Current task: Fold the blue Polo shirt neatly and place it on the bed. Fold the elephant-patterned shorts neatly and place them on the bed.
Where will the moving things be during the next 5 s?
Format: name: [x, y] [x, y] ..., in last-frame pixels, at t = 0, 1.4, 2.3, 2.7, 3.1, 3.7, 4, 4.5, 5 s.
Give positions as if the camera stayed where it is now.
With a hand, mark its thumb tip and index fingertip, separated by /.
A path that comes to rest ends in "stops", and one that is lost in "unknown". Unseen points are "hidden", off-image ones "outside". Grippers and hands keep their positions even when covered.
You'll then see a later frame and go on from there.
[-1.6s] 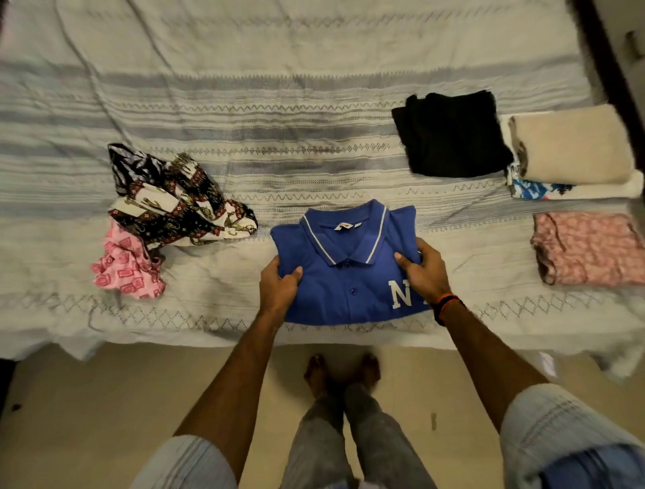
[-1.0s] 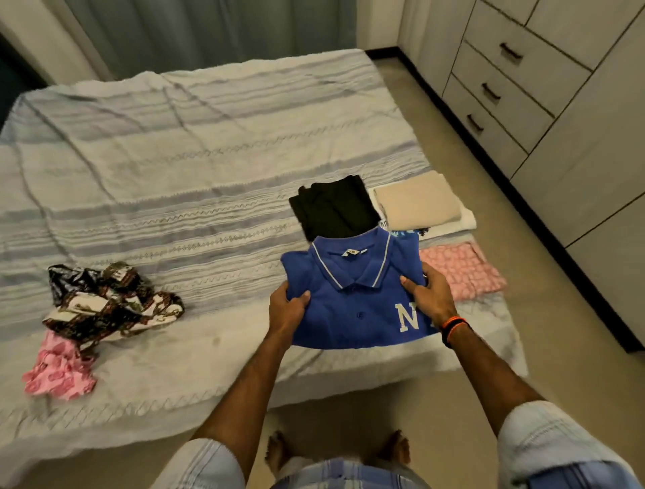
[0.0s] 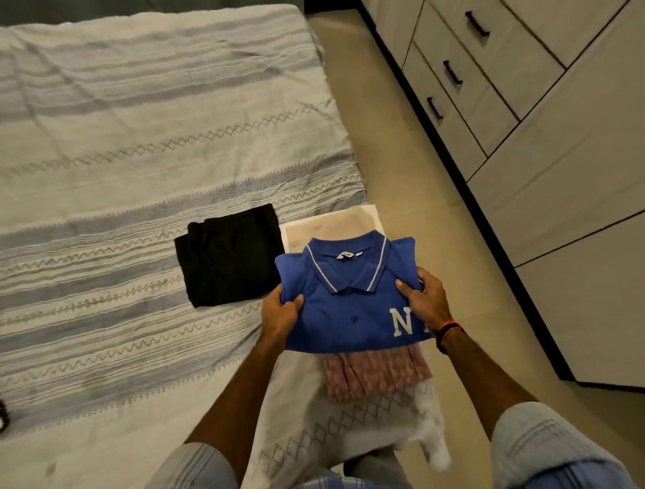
blue polo shirt: [352, 297] [330, 247] [328, 226] stops
elephant-patterned shorts: [3, 415] [3, 415] [3, 415] [3, 415] [3, 415] [7, 411] outside outside outside
left hand: [301, 296]/[295, 285] [318, 287]/[294, 273] outside outside outside outside outside outside outside
right hand: [398, 281]/[400, 273] [370, 267]/[379, 247] outside outside outside outside outside outside outside

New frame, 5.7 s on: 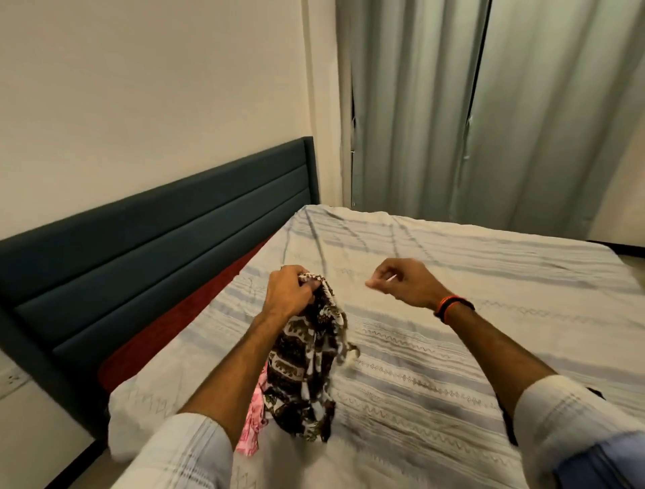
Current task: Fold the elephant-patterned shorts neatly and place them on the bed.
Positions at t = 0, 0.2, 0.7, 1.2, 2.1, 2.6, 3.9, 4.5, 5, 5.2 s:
elephant-patterned shorts: [305, 358] [306, 369] [346, 364] [426, 305] [475, 217] [494, 199] [465, 254] [462, 259] [473, 250] [475, 254]
left hand: [315, 281]/[310, 281] [336, 280]/[325, 278] [355, 268]/[343, 262] [400, 218]/[381, 212] [420, 100]/[406, 118] [438, 82]/[423, 91] [447, 135]/[440, 163] [459, 145]/[473, 178] [449, 183]/[447, 184] [440, 166]/[442, 174]
right hand: [369, 281]/[378, 282] [340, 328]/[350, 305] [383, 320]/[393, 315] [474, 227]/[480, 219] [541, 96]/[544, 95] [558, 78]/[554, 88] [454, 162]/[467, 176] [451, 180]/[450, 183] [490, 143]/[479, 145] [503, 157]/[495, 155]

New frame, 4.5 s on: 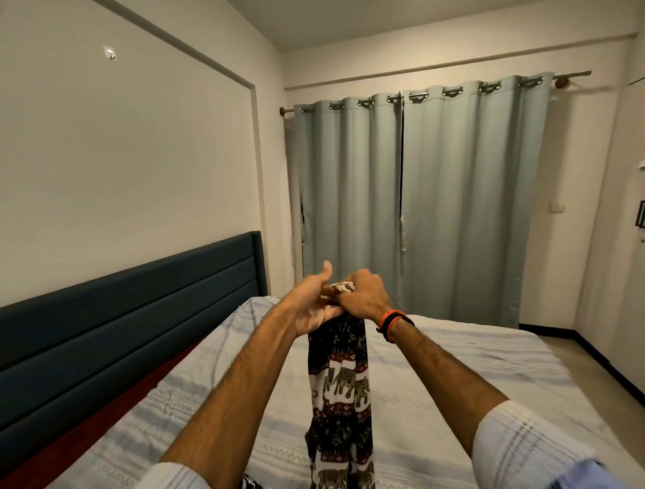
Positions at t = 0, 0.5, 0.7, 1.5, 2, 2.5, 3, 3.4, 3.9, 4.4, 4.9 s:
elephant-patterned shorts: [341, 388] [350, 378] [352, 382] [349, 369] [355, 362] [364, 394] [359, 357] [351, 349] [348, 297] outside outside
left hand: [333, 266]/[351, 297] [331, 301]/[330, 302] [322, 284]/[322, 293] [317, 246]/[314, 254] [326, 236]/[321, 245] [330, 268]/[325, 274] [328, 238]/[323, 248] [324, 263]/[320, 273] [321, 242]/[318, 243] outside outside
right hand: [339, 295]/[339, 298] [364, 263]/[358, 263] [378, 275]/[375, 272] [386, 248]/[380, 249] [402, 236]/[393, 237] [405, 263]/[398, 267] [397, 237]/[394, 244] [377, 261]/[375, 267] [392, 242]/[388, 250] outside outside

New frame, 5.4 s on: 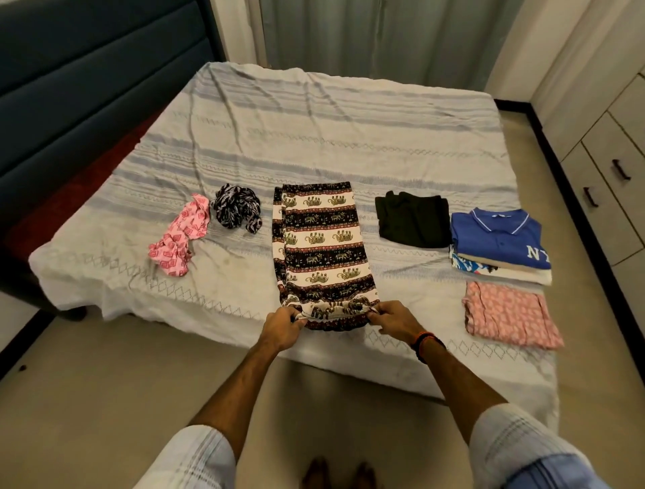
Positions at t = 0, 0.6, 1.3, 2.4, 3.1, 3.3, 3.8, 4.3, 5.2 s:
elephant-patterned shorts: [322, 254] [332, 272] [320, 241] [318, 246] [318, 249] [318, 247] [319, 241] [337, 272] [325, 254]
left hand: [304, 320]/[299, 322] [314, 340]/[309, 346] [305, 260]/[304, 264] [301, 302]/[289, 299] [300, 327]/[303, 305] [294, 315]/[298, 301] [290, 305]/[295, 296] [298, 323]/[303, 315] [286, 251]/[287, 242]
right hand: [368, 315]/[371, 324] [377, 331]/[377, 340] [352, 253]/[350, 256] [356, 301]/[367, 296] [355, 317]/[349, 307] [361, 313]/[358, 306] [371, 282]/[365, 285] [396, 304]/[389, 304] [361, 231]/[356, 231]

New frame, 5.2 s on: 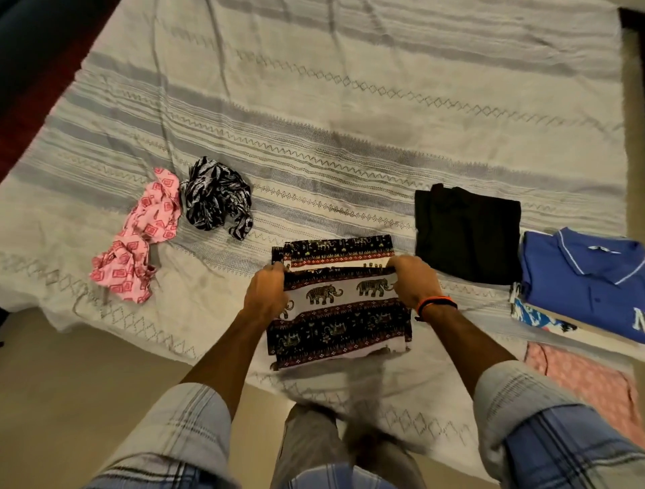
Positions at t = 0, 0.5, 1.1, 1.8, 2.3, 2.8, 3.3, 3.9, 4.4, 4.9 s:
elephant-patterned shorts: [338, 302] [334, 283] [331, 288] [331, 284] [344, 289] [423, 335] [473, 366] [456, 369] stops
folded pink floral garment: [587, 383] [587, 383] [587, 383] [587, 383] [587, 383] [587, 383] [587, 383] [587, 383] [557, 395] [550, 393]
left hand: [280, 291]/[282, 273] [284, 264]/[283, 249] [306, 287]/[290, 287] [302, 284]/[296, 275] [314, 283]/[311, 270] [394, 329]/[392, 314] [440, 357]/[428, 338] [474, 386]/[449, 362] [575, 413]/[551, 391] [581, 416]/[552, 391]
right hand: [398, 274]/[389, 268] [374, 257]/[375, 243] [359, 280]/[377, 277] [363, 278]/[368, 273] [381, 283]/[384, 277] [474, 342]/[474, 331] [541, 386]/[544, 368] [535, 401]/[544, 389] [635, 437]/outside [607, 412]/[608, 408]

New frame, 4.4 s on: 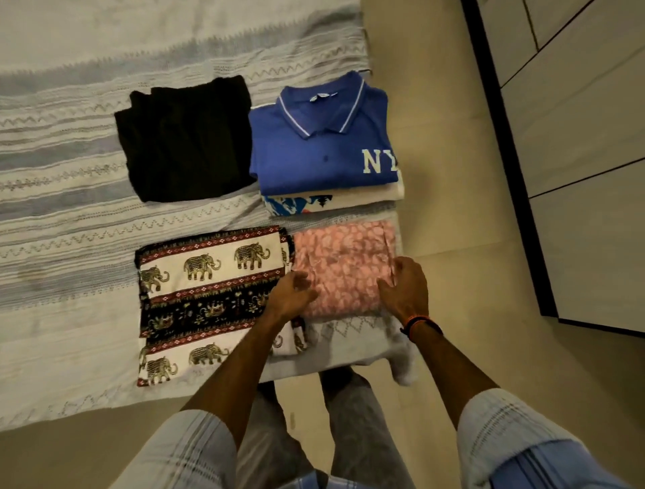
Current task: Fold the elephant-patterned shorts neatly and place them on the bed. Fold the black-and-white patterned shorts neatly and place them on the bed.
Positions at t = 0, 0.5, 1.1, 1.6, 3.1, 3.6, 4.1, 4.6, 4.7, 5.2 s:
folded pink floral garment: [344, 268] [342, 269] [341, 270] [258, 302] [233, 276] [233, 276] hidden hidden hidden hidden
left hand: [319, 291]/[306, 277] [335, 287]/[319, 273] [312, 258]/[326, 273] [219, 315]/[211, 304] outside outside outside outside outside outside
right hand: [377, 283]/[394, 265] [359, 270]/[375, 261] [349, 273]/[348, 254] [266, 304]/[282, 276] [80, 408]/[81, 374] outside outside outside outside outside

